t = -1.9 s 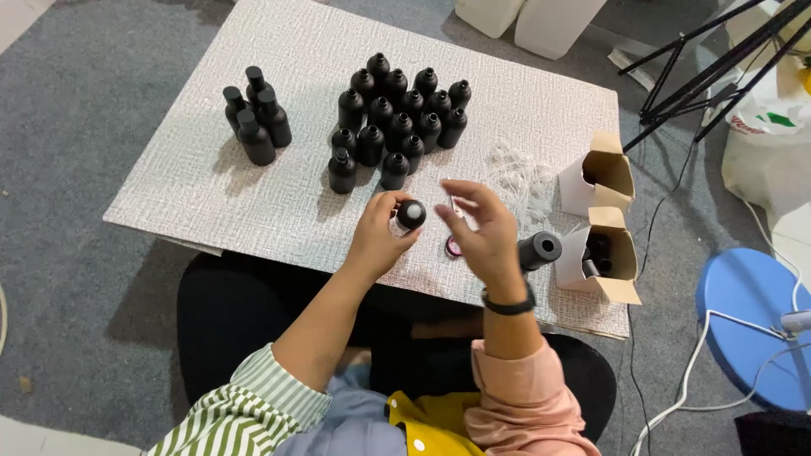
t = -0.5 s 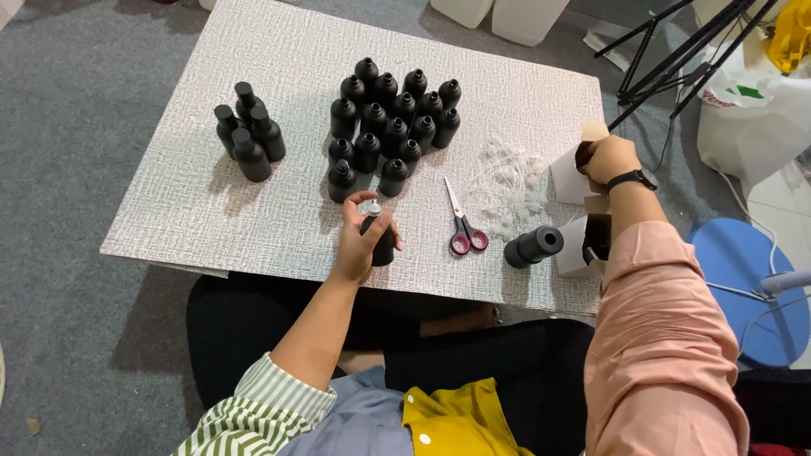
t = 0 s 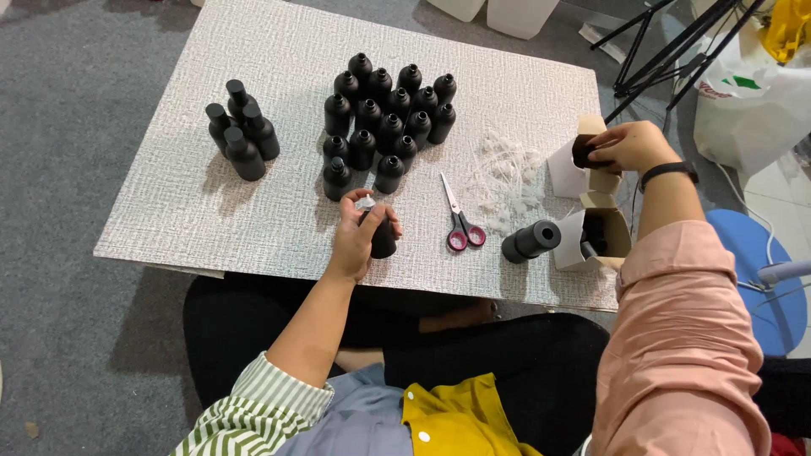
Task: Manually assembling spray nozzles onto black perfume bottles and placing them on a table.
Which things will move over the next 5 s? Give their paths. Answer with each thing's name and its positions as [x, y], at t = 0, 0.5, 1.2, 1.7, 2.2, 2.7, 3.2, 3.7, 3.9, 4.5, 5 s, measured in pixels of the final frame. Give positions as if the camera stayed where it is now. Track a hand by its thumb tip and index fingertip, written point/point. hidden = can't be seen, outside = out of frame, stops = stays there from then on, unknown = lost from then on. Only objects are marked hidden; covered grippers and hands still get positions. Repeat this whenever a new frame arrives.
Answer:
black perfume bottle: [379, 233] [376, 235] [381, 237] [377, 237] [380, 236] [378, 233] [385, 227] [383, 225] [385, 223] [406, 248] [408, 253]
black nozzle collar: hidden [582, 139] [421, 208] [421, 208] [421, 208] [421, 208] [426, 202] [468, 179] [466, 187] [460, 223] [459, 230]
black nozzle collar: hidden [578, 122] [533, 154] [500, 178] [599, 149] hidden hidden hidden hidden hidden hidden
left hand: [381, 207]/[369, 191] [377, 207]/[371, 192] [384, 206]/[378, 199] [380, 203]/[377, 198] [383, 208]/[381, 200] [379, 199]/[378, 198] [394, 222]/[373, 202] [385, 207]/[385, 198] [385, 206]/[387, 191] [414, 239]/[411, 222] [418, 242]/[415, 230]
right hand: [595, 159]/[593, 149] [593, 129]/[575, 113] [428, 219]/[424, 194] [514, 155]/[487, 154] [618, 146]/[618, 137] [470, 187]/[470, 168] [429, 212]/[427, 196] [470, 190]/[465, 170] [466, 194]/[463, 172] [434, 232]/[429, 212] [434, 237]/[429, 223]

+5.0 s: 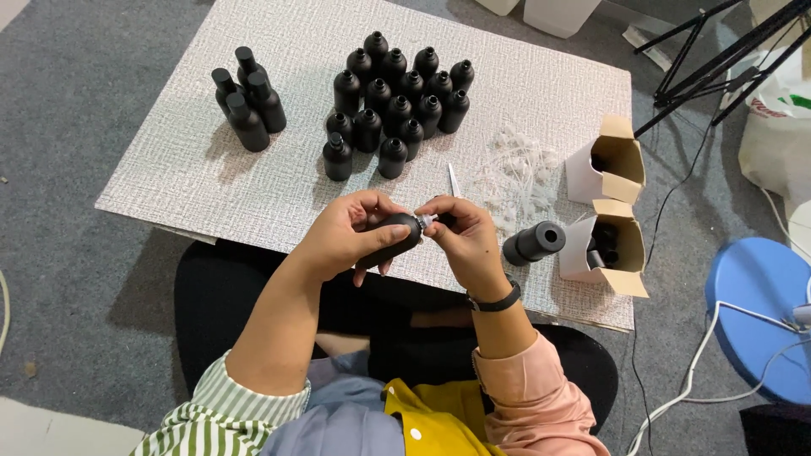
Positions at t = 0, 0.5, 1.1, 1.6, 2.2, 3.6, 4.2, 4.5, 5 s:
black perfume bottle: [390, 238] [379, 216] [375, 213] [375, 213] [377, 217] [373, 226] [372, 231] [375, 233] [383, 232]
black nozzle collar: [447, 220] [464, 198] [455, 202] [454, 204] [442, 210] [464, 217] [486, 236] [471, 222] [445, 228]
left hand: [400, 227]/[401, 216] [381, 194]/[390, 188] [379, 198]/[386, 182] [383, 211]/[378, 184] [398, 230]/[374, 196] [383, 221]/[373, 197] [381, 229]/[373, 202] [387, 232]/[376, 203] [399, 237]/[380, 203]
right hand: [420, 225]/[418, 210] [466, 197]/[465, 185] [466, 207]/[464, 191] [449, 212]/[460, 193] [424, 224]/[435, 196] [461, 226]/[472, 186] [511, 243]/[495, 237] [485, 233]/[482, 225] [443, 237]/[450, 216]

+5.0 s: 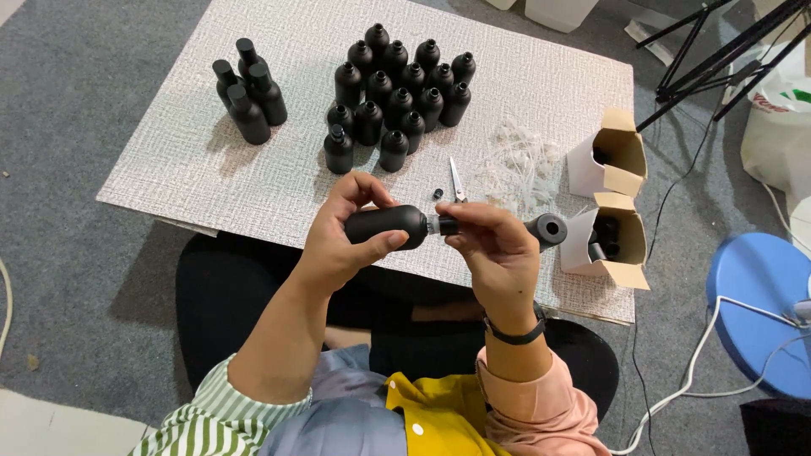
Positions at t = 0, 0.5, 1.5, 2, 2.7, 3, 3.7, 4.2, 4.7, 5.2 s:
black perfume bottle: [385, 228] [387, 229] [390, 233] [392, 233] [400, 240] [399, 239] [392, 233] [393, 230] [383, 222] [391, 209]
black cylindrical pressing tool: [546, 231] [546, 231] [546, 231] [546, 231] [546, 231] [546, 231] [546, 231] [546, 231] [531, 236] [551, 205]
black nozzle collar: [447, 224] [445, 226] [446, 233] [446, 232] [447, 242] [455, 240] [444, 233] [444, 230] [431, 217] [443, 214]
left hand: [402, 233]/[382, 200] [407, 237]/[387, 205] [411, 239]/[393, 207] [417, 242]/[394, 212] [424, 251]/[402, 218] [420, 243]/[401, 211] [417, 236]/[393, 208] [409, 230]/[390, 207] [398, 215]/[380, 201] [405, 203]/[393, 183]
right hand: [446, 233]/[453, 212] [448, 227]/[452, 214] [449, 231]/[447, 221] [443, 229]/[443, 218] [449, 224]/[448, 251] [476, 245]/[443, 244] [440, 227]/[435, 222] [455, 234]/[450, 200] [521, 242]/[528, 210] [590, 204]/[576, 180]

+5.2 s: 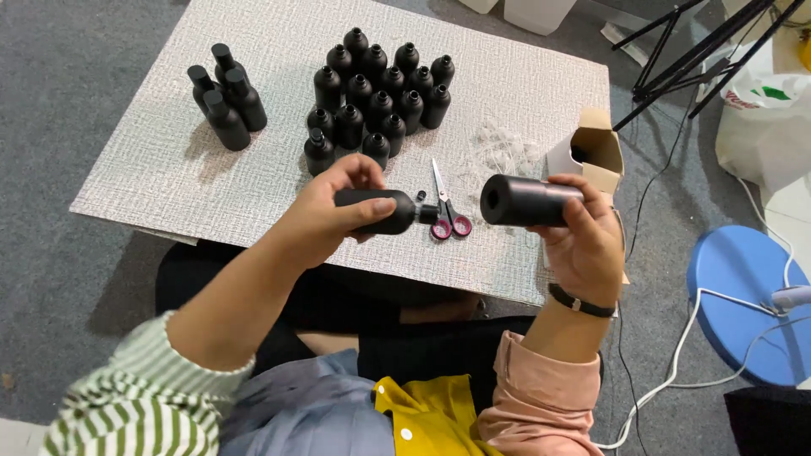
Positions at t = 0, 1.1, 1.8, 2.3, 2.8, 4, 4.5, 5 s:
black perfume bottle: [375, 210] [400, 209] [368, 180] [368, 202] [377, 212] [382, 202] [372, 208] [360, 211]
black cylindrical pressing tool: [531, 201] [504, 213] [442, 235] [406, 259] [409, 264] [407, 279] [426, 261] [439, 226]
black nozzle collar: [427, 214] [457, 216] hidden hidden hidden hidden hidden hidden
left hand: [388, 204]/[376, 184] [415, 220]/[392, 177] [396, 167]/[379, 138] [339, 124]/[356, 166] [365, 134]/[372, 178] [396, 141]/[387, 169] [360, 160]/[361, 181] [360, 234]/[364, 212]
right hand: [571, 200]/[556, 177] [560, 192]/[532, 188] [445, 269]/[444, 201] [400, 287]/[395, 240] [409, 282]/[400, 252] [437, 264]/[381, 270] [461, 239]/[408, 251] [431, 268]/[429, 216]

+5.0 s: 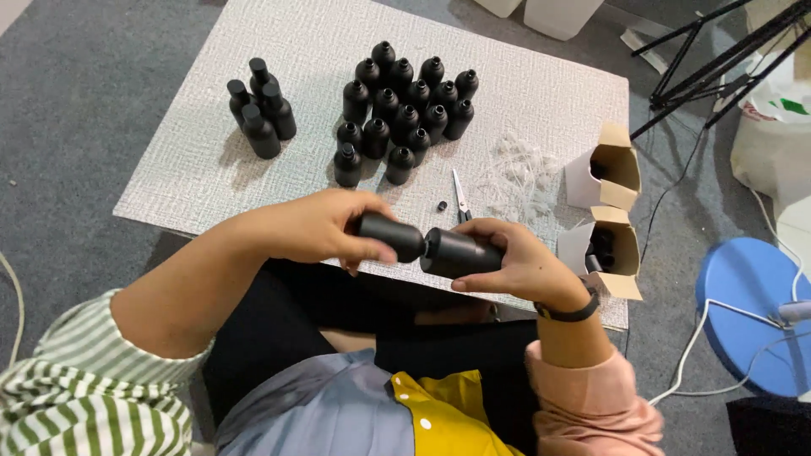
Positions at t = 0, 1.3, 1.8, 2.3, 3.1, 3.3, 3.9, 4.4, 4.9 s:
black perfume bottle: [389, 237] [405, 234] [403, 225] [405, 223] [394, 237] [390, 249] [397, 261] [401, 264] [399, 256]
black cylindrical pressing tool: [464, 255] [484, 245] [478, 242] [479, 250] [483, 252] [479, 258] [482, 275] [482, 280] [477, 275]
left hand: [390, 261]/[391, 235] [422, 260]/[410, 232] [419, 253]/[409, 218] [413, 251]/[416, 215] [397, 258]/[404, 233] [401, 260]/[399, 249] [414, 290]/[399, 284] [413, 293]/[410, 260] [403, 288]/[408, 248]
right hand: [452, 290]/[450, 237] [463, 276]/[467, 223] [455, 266]/[465, 226] [467, 245]/[461, 253] [475, 282]/[478, 223] [474, 287]/[475, 225] [464, 296]/[477, 236] [468, 305]/[480, 246] [459, 304]/[473, 243]

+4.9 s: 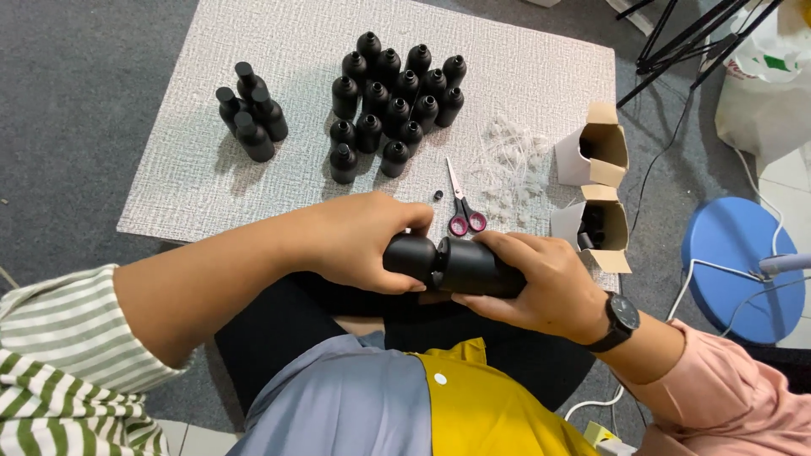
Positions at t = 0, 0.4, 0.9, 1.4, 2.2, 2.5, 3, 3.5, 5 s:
black perfume bottle: [405, 256] [408, 247] [415, 258] [410, 243] [409, 241] [402, 249] [398, 254] [404, 257] [373, 253]
black cylindrical pressing tool: [482, 269] [479, 258] [487, 268] [502, 245] [497, 250] [489, 257] [479, 261] [482, 264] [530, 239]
left hand: [412, 287]/[413, 246] [411, 273]/[415, 232] [413, 279]/[424, 237] [409, 274]/[411, 228] [427, 267]/[416, 248] [419, 276]/[411, 240] [403, 282]/[413, 239] [405, 281]/[422, 237] [370, 237]/[393, 248]
right hand: [466, 296]/[476, 238] [467, 290]/[473, 240] [476, 277]/[472, 275] [496, 277]/[494, 213] [484, 271]/[490, 215] [473, 279]/[476, 223] [463, 286]/[461, 227] [481, 258]/[467, 254] [524, 251]/[534, 221]

